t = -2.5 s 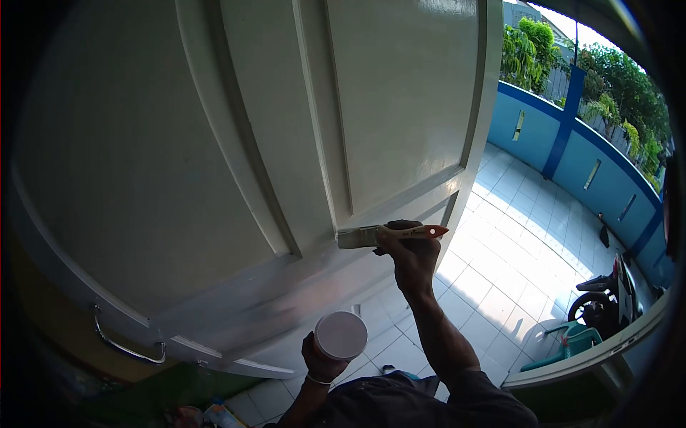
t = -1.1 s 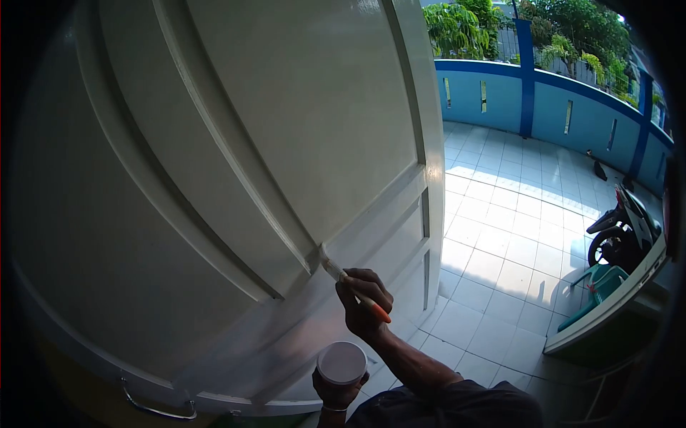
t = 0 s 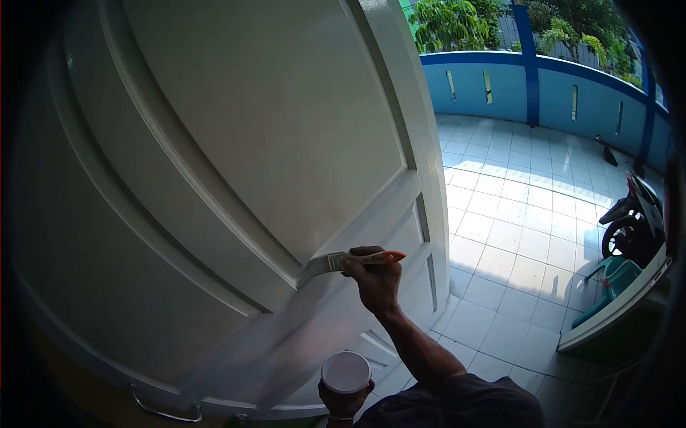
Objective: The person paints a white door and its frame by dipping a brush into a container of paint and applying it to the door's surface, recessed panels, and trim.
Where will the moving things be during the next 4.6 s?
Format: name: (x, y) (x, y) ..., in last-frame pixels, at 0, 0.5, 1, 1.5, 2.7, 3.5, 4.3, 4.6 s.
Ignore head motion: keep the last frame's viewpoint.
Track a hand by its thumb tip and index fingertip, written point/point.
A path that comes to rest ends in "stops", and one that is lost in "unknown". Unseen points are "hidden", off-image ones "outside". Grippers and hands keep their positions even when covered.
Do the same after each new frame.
paintbrush with orange-tipped handle: (357, 260) (332, 293) (364, 267) (390, 239) (420, 192) (427, 192) (421, 223) (427, 198)
orange paint container with white rim: (346, 373) (350, 371) (349, 371) (353, 368) (349, 364) (361, 356) (373, 348) (380, 342)
left hand: (371, 382)/(346, 367) (375, 379)/(347, 365) (377, 379)/(349, 364) (380, 374)/(355, 360) (376, 370)/(355, 356) (379, 361)/(363, 347) (391, 356)/(376, 343) (359, 346)/(380, 332)
right hand: (347, 259)/(352, 252) (323, 290)/(325, 282) (355, 268)/(362, 259) (377, 243)/(385, 236) (412, 192)/(416, 184) (417, 189)/(419, 186) (409, 218)/(412, 214) (423, 197)/(424, 191)

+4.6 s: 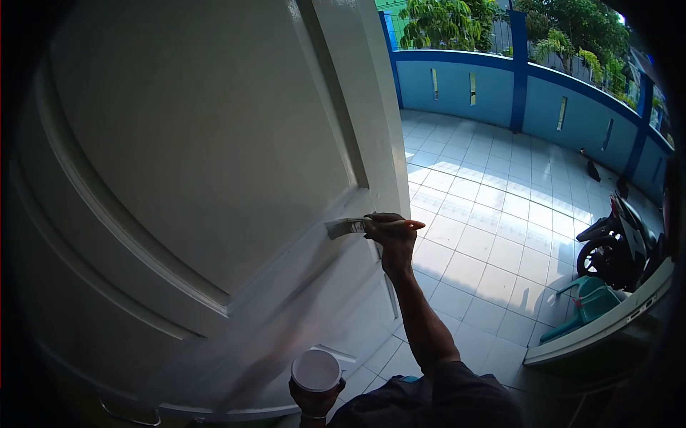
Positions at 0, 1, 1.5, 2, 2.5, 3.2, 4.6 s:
paintbrush with orange-tipped handle: (374, 226) (414, 223) (360, 264) (308, 316) (410, 232) (376, 267) (273, 374)
orange paint container with white rim: (316, 372) (321, 375) (320, 374) (306, 390) (288, 410) (282, 420) (289, 422)
left hand: (293, 375)/(318, 360) (349, 381)/(331, 364) (312, 372)/(329, 362) (304, 392)/(314, 379) (269, 411)/(295, 398) (262, 421)/(285, 405) outside/(281, 409)
right hand: (368, 225)/(372, 217) (403, 224)/(407, 221) (354, 271)/(358, 264) (298, 317)/(303, 314) (395, 227)/(398, 224) (360, 267)/(363, 266) (271, 377)/(274, 369)

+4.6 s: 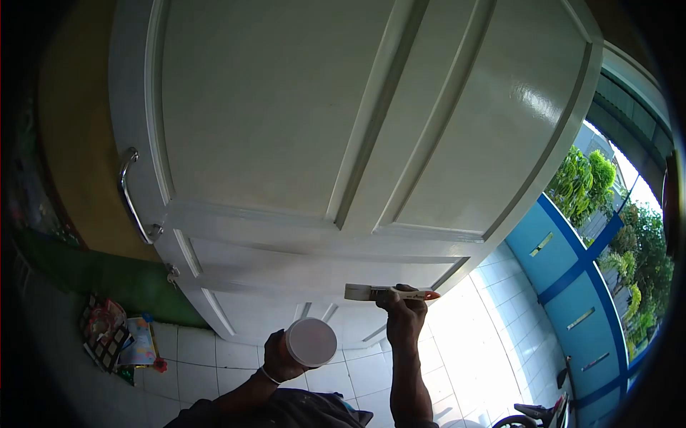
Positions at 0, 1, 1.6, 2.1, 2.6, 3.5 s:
paintbrush with orange-tipped handle: (390, 294) (402, 347) (412, 349) (402, 333) (378, 299) (478, 324)
orange paint container with white rim: (309, 342) hidden (388, 357) (367, 354) (329, 332) (392, 348)
right hand: (389, 295)/(391, 292) (405, 352)/(401, 343) (412, 358)/(409, 346) (398, 344)/(394, 337) (386, 294)/(374, 297) (483, 324)/(477, 321)

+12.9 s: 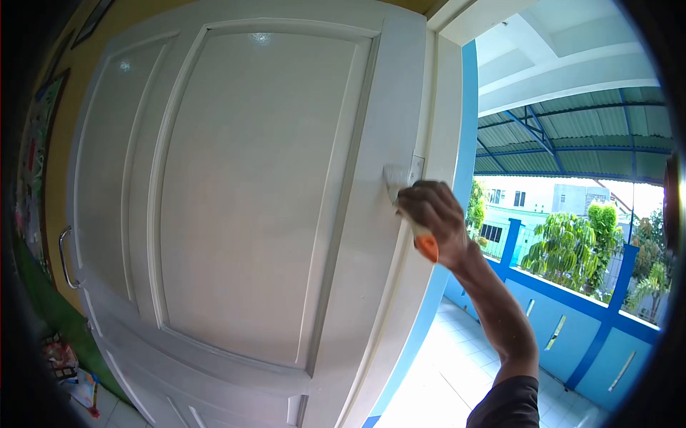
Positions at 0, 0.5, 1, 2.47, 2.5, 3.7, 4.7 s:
paintbrush with orange-tipped handle: hidden hidden (385, 342) outside outside (378, 346) (414, 171)

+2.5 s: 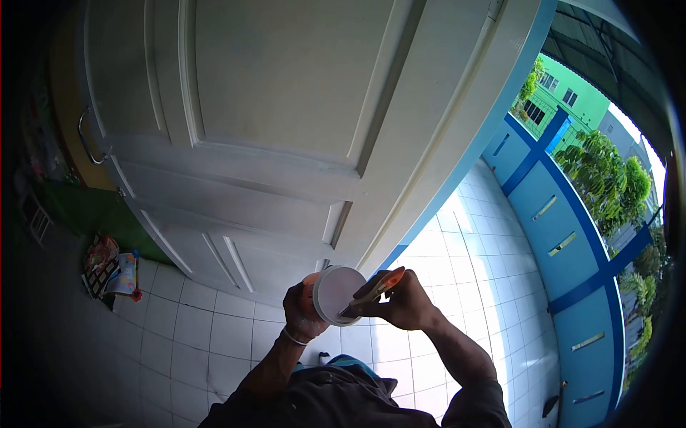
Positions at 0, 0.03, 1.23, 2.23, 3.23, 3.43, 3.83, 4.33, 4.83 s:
paintbrush with orange-tipped handle: (372, 294) (377, 291) (454, 135) outside (428, 58) (434, 44) hidden (374, 89) hidden
orange paint container with white rim: (336, 295) (336, 296) (326, 281) (322, 286) (321, 291) (319, 288) (320, 287) (310, 292) (298, 271)
left hand: (299, 282)/(331, 274) (300, 283)/(331, 274) (295, 278)/(320, 262) (288, 285)/(313, 267) (286, 290)/(313, 276) (283, 287)/(310, 275) (286, 293)/(313, 279) (276, 295)/(305, 282) (265, 288)/(292, 273)
right hand: (359, 310)/(359, 293) (360, 310)/(359, 293) (449, 140)/(444, 127) outside (423, 52)/(414, 51) (417, 56)/(415, 46) unknown

